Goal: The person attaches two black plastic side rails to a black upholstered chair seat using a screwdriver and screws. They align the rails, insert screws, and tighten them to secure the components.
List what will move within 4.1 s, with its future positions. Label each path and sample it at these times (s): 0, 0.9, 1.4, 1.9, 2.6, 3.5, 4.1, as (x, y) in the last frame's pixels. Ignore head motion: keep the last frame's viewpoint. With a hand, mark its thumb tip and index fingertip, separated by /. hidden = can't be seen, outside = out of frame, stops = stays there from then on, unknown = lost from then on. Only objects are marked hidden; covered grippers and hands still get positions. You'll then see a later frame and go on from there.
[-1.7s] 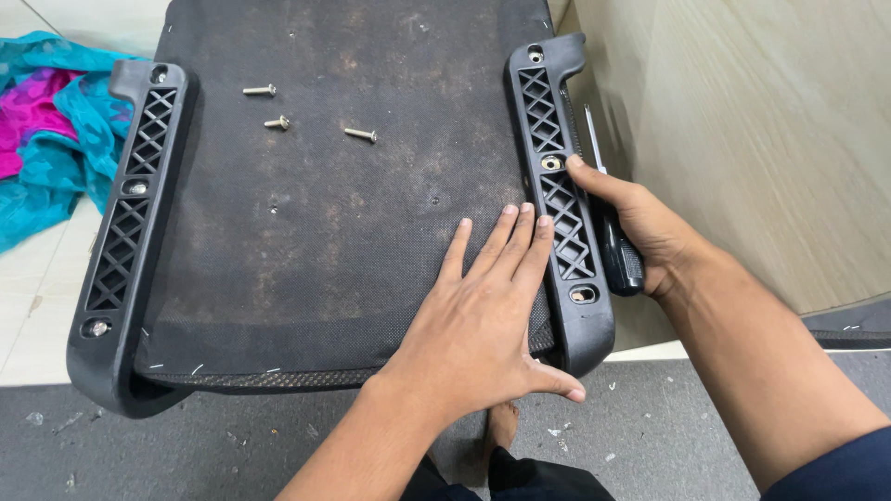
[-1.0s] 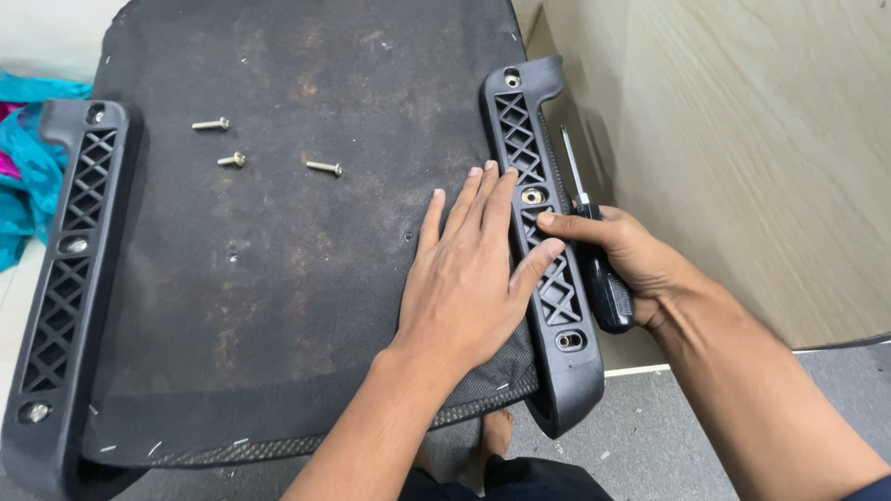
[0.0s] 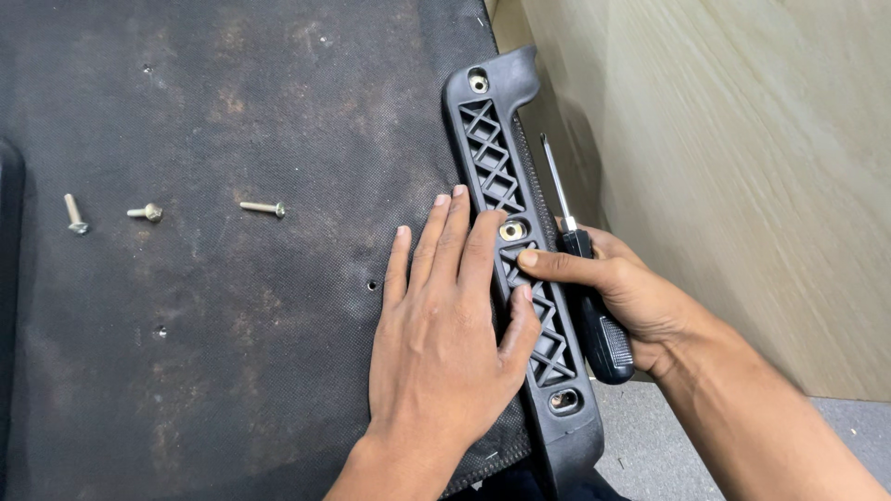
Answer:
black-handled screwdriver: (585, 276) (591, 288) (591, 279) (591, 285) (601, 281) stops
silver screw: (263, 207) (263, 207) (263, 207) hidden hidden (589, 428) (593, 435)
left hand: (522, 290)/(484, 208) (246, 231)/(237, 192) (287, 252)/(284, 189) (349, 256)/(356, 232) (594, 432)/(606, 406) (600, 466)/(620, 423) (595, 461)/(621, 433)
right hand: (526, 255)/(505, 239) (532, 263)/(514, 260) (528, 261)/(512, 265) (527, 261)/(507, 266) (537, 250)/(521, 254) stops

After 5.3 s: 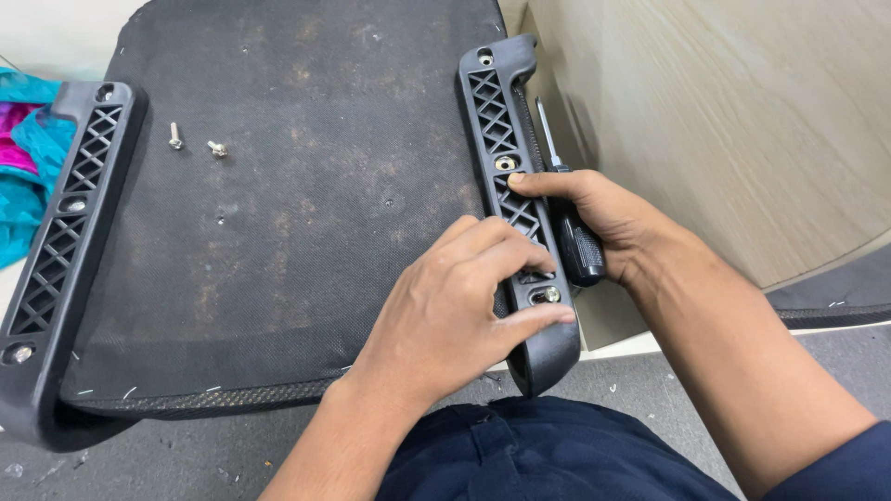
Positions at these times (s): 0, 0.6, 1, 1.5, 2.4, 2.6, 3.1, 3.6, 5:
silver screw: (175, 136) (175, 136) (175, 136) (175, 136) (175, 136) (175, 136) hidden hidden (478, 30)
left hand: (566, 318)/(544, 277) (561, 326)/(542, 277) (549, 308)/(550, 291) (544, 311)/(549, 288) (434, 234)/(445, 204) (333, 195)/(335, 167) (162, 173)/(165, 141) (170, 157)/(169, 146) (470, 26)/(474, 18)

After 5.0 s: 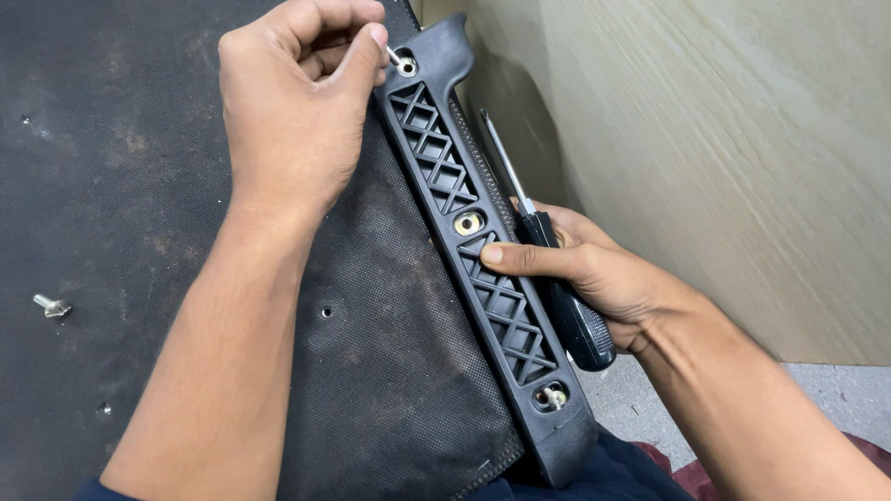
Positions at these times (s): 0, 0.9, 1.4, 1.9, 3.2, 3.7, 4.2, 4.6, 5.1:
silver screw: (394, 57) (418, 56) (414, 55) hidden hidden hidden hidden (391, 40) (395, 41)
left hand: (377, 29)/(380, 14) (401, 22)/(401, 14) (404, 29)/(404, 18) (408, 35)/(398, 29) (403, 44)/(384, 61) (413, 32)/(384, 37) (406, 41)/(377, 31) (406, 36)/(374, 5) (403, 45)/(381, 59)

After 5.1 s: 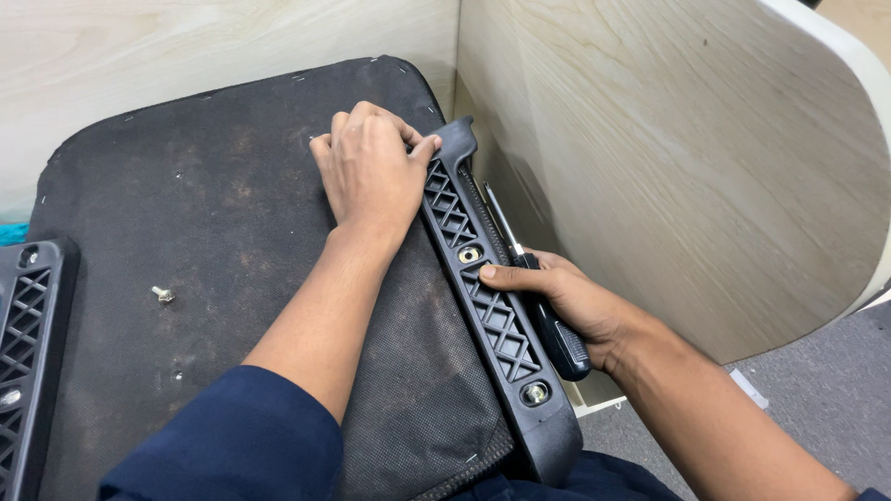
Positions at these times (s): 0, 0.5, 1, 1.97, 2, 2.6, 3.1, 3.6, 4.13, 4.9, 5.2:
silver screw: (163, 294) (163, 294) (163, 294) (163, 294) (163, 294) (163, 294) (163, 294) hidden hidden (334, 232) (423, 239)
left hand: (434, 146)/(419, 154) (432, 147)/(430, 149) (434, 141)/(439, 137) (433, 144)/(443, 138) (433, 144)/(446, 136) (433, 147)/(424, 151) (417, 174)/(416, 152) (260, 258)/(265, 243) (171, 295)/(167, 281) (325, 240)/(327, 225) (417, 242)/(424, 226)
right hand: (486, 273)/(476, 279) (488, 273)/(478, 270) (489, 271)/(479, 269) (489, 269)/(479, 270) (490, 270)/(479, 270) (489, 270)/(480, 276) (488, 275)/(479, 280) (491, 279)/(476, 284) (490, 284)/(475, 282) stops

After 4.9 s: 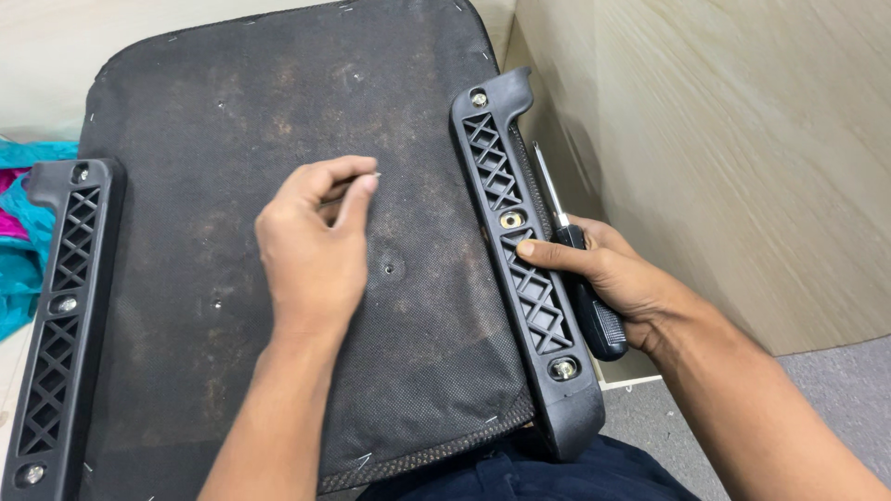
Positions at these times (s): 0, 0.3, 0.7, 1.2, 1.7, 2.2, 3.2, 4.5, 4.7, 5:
black upholstered chair seat: (301, 239) (301, 239) (301, 239) (301, 239) (301, 239) (301, 239) (301, 239) (301, 239) (311, 245) (313, 254)
black-handled screwdriver: (581, 273) (581, 273) (578, 269) (578, 274) (576, 273) (576, 272) (583, 262) (594, 272) stops
silver screw: (374, 175) (463, 189) (511, 215) (507, 218) (510, 217) (508, 216) (501, 212) stops
left hand: (365, 182)/(368, 168) (457, 191)/(464, 175) (512, 204)/(518, 171) (508, 207)/(511, 150) (513, 214)/(525, 163) (509, 216)/(488, 198) (491, 267)/(508, 306) (626, 379)/(635, 315) (629, 375)/(633, 306) (629, 377)/(623, 302)
right hand: (522, 250)/(510, 238) (524, 245)/(511, 237) (523, 242)/(509, 235) (523, 244)/(510, 242) (520, 244)/(506, 240) (520, 244)/(509, 240) (530, 233)/(518, 241) (544, 238)/(535, 249) stops

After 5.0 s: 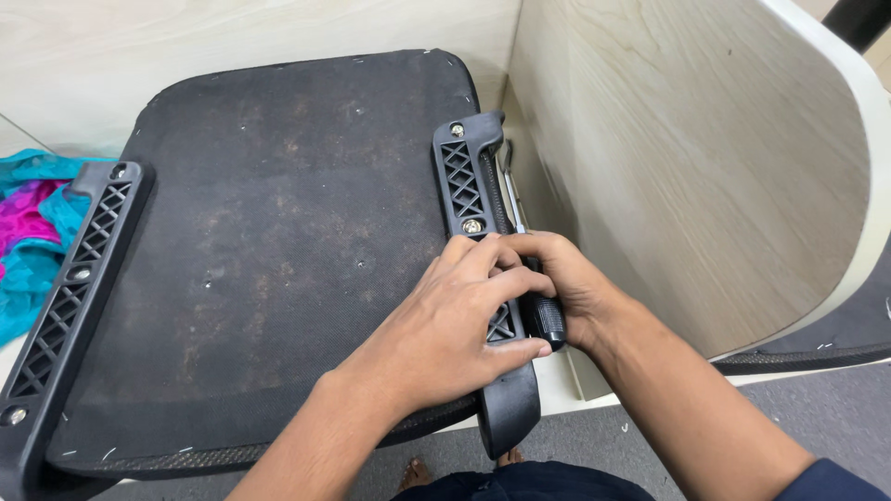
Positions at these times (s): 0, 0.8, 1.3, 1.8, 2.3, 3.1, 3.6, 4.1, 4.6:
black upholstered chair seat: (290, 248) (301, 240) (299, 251) (308, 264) (309, 262) (281, 287) (286, 274) (282, 259) (275, 250)
black plastic side rail: (475, 234) (478, 246) (481, 259) (478, 308) (465, 320) (435, 338) (427, 336) (403, 334) (366, 362)
black-handled screwdriver: (533, 273) (533, 272) (534, 292) (524, 328) (512, 367) (513, 329) (510, 289) (497, 282) (479, 308)
left hand: (540, 358)/(541, 294) (602, 398)/(608, 407) (572, 364)/(537, 388) (509, 375)/(521, 328) (436, 377)/(485, 322) (415, 404)/(438, 382) (407, 411)/(426, 384) (380, 411)/(394, 387) (327, 429)/(344, 413)
right hand: (489, 240)/(478, 256) (479, 244)/(469, 248) (480, 256)/(471, 255) (477, 299)/(468, 296) (471, 314)/(460, 313) (499, 246)/(467, 274) (472, 229)/(470, 231) (462, 228)/(464, 225) (443, 259)/(446, 242)

